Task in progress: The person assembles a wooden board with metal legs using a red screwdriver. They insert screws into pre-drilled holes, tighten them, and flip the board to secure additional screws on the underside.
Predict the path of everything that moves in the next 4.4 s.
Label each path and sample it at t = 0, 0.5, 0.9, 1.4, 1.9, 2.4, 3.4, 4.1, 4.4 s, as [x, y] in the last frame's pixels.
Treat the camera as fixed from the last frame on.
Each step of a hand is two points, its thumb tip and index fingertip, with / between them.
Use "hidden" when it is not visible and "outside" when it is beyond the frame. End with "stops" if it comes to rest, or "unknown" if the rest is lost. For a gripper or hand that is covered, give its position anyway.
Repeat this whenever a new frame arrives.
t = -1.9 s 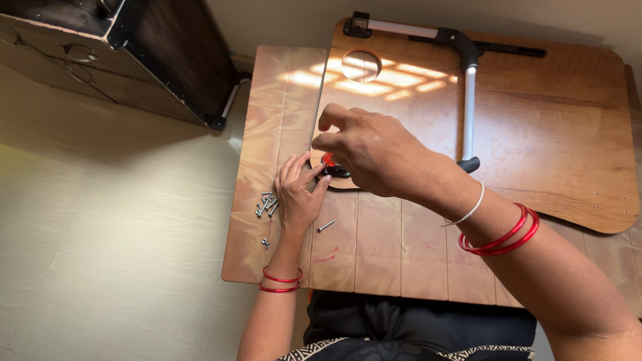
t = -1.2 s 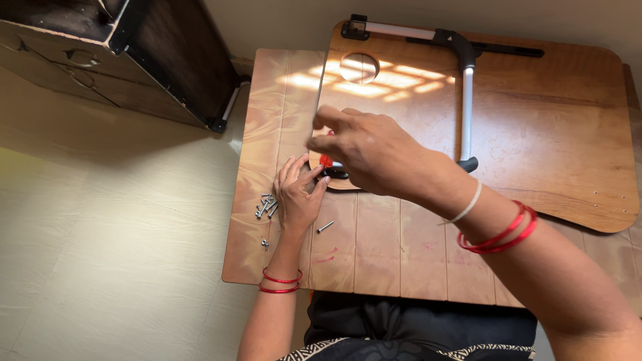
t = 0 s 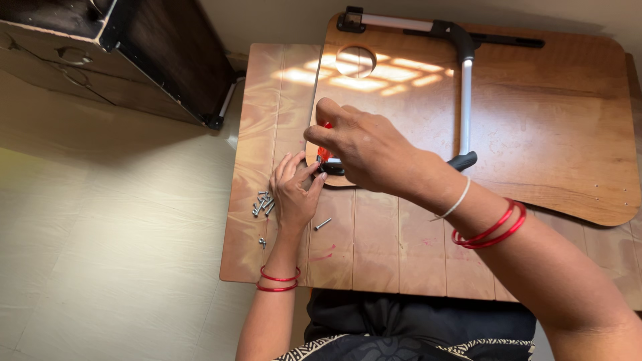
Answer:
red screwdriver: [324, 148] hidden hidden hidden hidden [319, 133] [322, 140] [314, 147] hidden
left hand: [324, 177]/[317, 165] [322, 175]/[316, 165] [322, 177]/[313, 166] [323, 177]/[319, 166] [322, 176]/[316, 169] [323, 177]/[315, 159] [324, 175]/[316, 158] [324, 170]/[313, 152] [332, 145]/[330, 141]
right hand: [334, 151]/[318, 141] [324, 161]/[329, 153] [320, 165]/[325, 164] [324, 158]/[321, 146] [312, 157]/[307, 150] [331, 116]/[328, 118] [339, 124]/[338, 130] [307, 112]/[312, 117] [298, 137]/[308, 115]

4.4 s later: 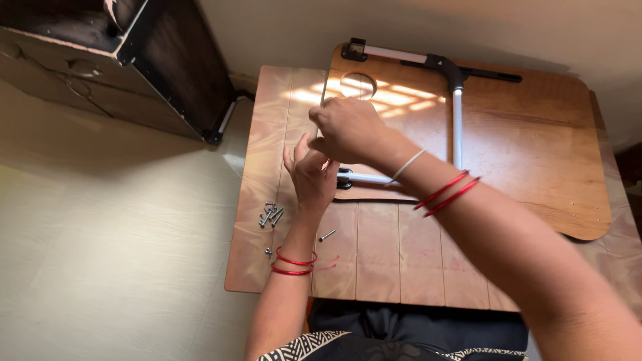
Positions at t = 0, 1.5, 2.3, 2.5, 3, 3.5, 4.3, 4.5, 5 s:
red screwdriver: hidden hidden hidden hidden [324, 130] [343, 128] [426, 214] [435, 215] [421, 235]
long silver bolt: [327, 235] [327, 235] [327, 235] [327, 235] [327, 235] [327, 235] [327, 235] [337, 226] [342, 208]
left hand: [339, 156]/[338, 152] [332, 161]/[328, 165] [326, 164]/[328, 160] [326, 165]/[329, 163] [329, 160]/[327, 159] [323, 163]/[321, 157] [334, 236]/[329, 237] [339, 230]/[333, 231] [347, 210]/[346, 200]
right hand: [313, 145]/[323, 126] [330, 138]/[331, 126] [335, 140]/[335, 133] [333, 139]/[333, 134] [304, 143]/[329, 132] [331, 126]/[351, 126] [460, 208]/[458, 204] [474, 216]/[471, 211] [444, 247]/[451, 239]

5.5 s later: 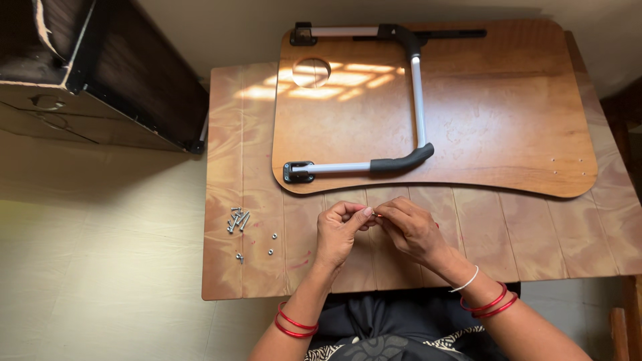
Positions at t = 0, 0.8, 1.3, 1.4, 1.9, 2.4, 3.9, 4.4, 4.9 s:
wooden board with metal leg: [428, 110] [428, 110] [422, 111] [428, 110] [438, 104] [458, 98] [503, 79] [505, 84] [498, 89]
long silver bolt: [375, 214] [328, 152] [324, 156] [328, 156] hidden hidden [409, 93] [420, 115] [379, 151]
left hand: [367, 211]/[367, 211] [279, 186]/[263, 182] [279, 192]/[263, 176] [283, 198]/[272, 170] [301, 204]/[286, 161] [325, 171]/[324, 135] [362, 159]/[353, 119] [361, 158]/[346, 115] [361, 158]/[347, 119]
right hand: [379, 220]/[376, 210] [333, 191]/[326, 162] [329, 195]/[330, 170] [335, 195]/[335, 172] [337, 181]/[350, 173] [374, 154]/[368, 139] [385, 142]/[402, 114] [415, 140]/[407, 131] [384, 162]/[384, 159]

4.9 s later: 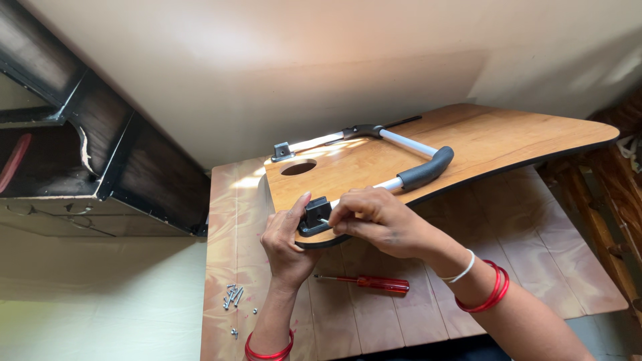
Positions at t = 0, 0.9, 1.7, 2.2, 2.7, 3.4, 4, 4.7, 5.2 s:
wooden board with metal leg: [431, 155] [432, 155] [432, 155] [421, 167] [406, 175] [388, 172] [387, 179] stops
long silver bolt: [325, 222] [320, 220] [319, 220] [303, 235] hidden hidden hidden hidden hidden
small silver nut: [252, 320] [252, 320] [252, 320] [252, 320] [252, 320] [252, 320] [252, 320] [252, 320] [271, 301]
left hand: [328, 225]/[308, 194] [324, 225]/[301, 190] [325, 227]/[306, 196] [306, 242]/[293, 212] [311, 265]/[304, 237] [300, 279]/[293, 249] [232, 321]/[230, 316] [232, 315]/[234, 304] [262, 307]/[265, 300]
right hand: [337, 228]/[338, 226] [326, 226]/[328, 226] [321, 223]/[327, 219] [322, 231]/[320, 219] [329, 251]/[323, 246] [328, 251]/[323, 241] [280, 317]/[276, 312] [274, 320]/[270, 315] [279, 304]/[274, 298]

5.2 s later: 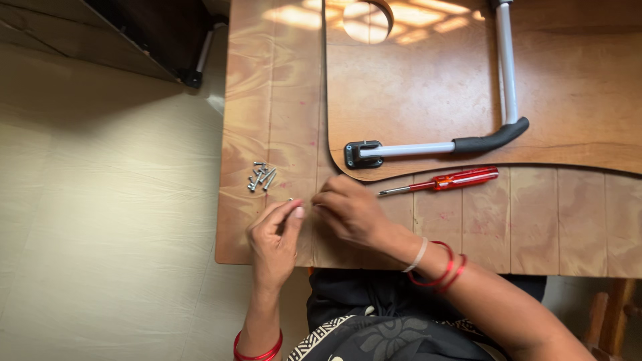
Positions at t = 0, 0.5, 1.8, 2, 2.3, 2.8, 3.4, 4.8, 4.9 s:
red screwdriver: [443, 183] [443, 183] [488, 189] [476, 212] [441, 231] [448, 248] [438, 253] [393, 193] [393, 188]
wooden board with metal leg: [507, 72] [507, 72] [507, 72] [507, 72] [507, 72] [507, 72] [507, 72] [513, 87] [517, 87]
small silver nut: [314, 206] [372, 184] [379, 159] [389, 159] [390, 167] [387, 170] [389, 174] [380, 109] [384, 105]
left hand: [298, 209]/[300, 201] [367, 189]/[373, 185] [376, 158]/[376, 156] [382, 160]/[384, 156] [383, 170]/[387, 166] [379, 172]/[384, 168] [379, 173]/[385, 172] [369, 137]/[375, 108] [372, 134]/[379, 106]
right hand: [319, 210]/[316, 202] [378, 190]/[375, 179] [487, 199]/[499, 180] [464, 220]/[481, 209] [441, 249]/[435, 223] [448, 262]/[439, 247] [434, 264]/[424, 246] [379, 198]/[391, 188] [375, 200]/[392, 190]

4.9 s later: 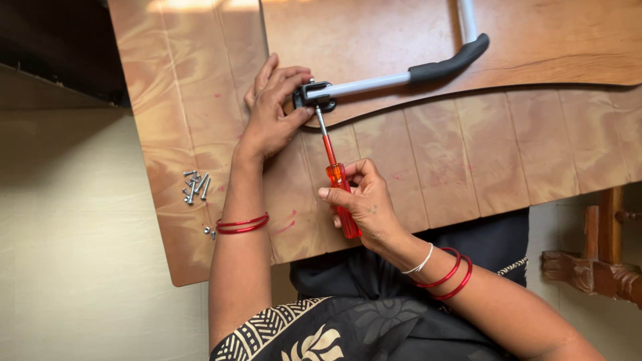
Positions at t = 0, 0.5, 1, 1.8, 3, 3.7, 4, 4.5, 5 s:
left hand: [310, 116]/[309, 82] [299, 112]/[307, 85] [299, 113]/[304, 86] [297, 112]/[300, 90] [305, 89]/[302, 90] stops
right hand: [324, 192]/[343, 175] [325, 187]/[333, 170] [329, 184]/[340, 171] [335, 177]/[330, 165] [329, 178]/[331, 176] [326, 177]/[330, 172] [334, 173]/[336, 172] [328, 182]/[334, 173] [333, 177]/[329, 173]

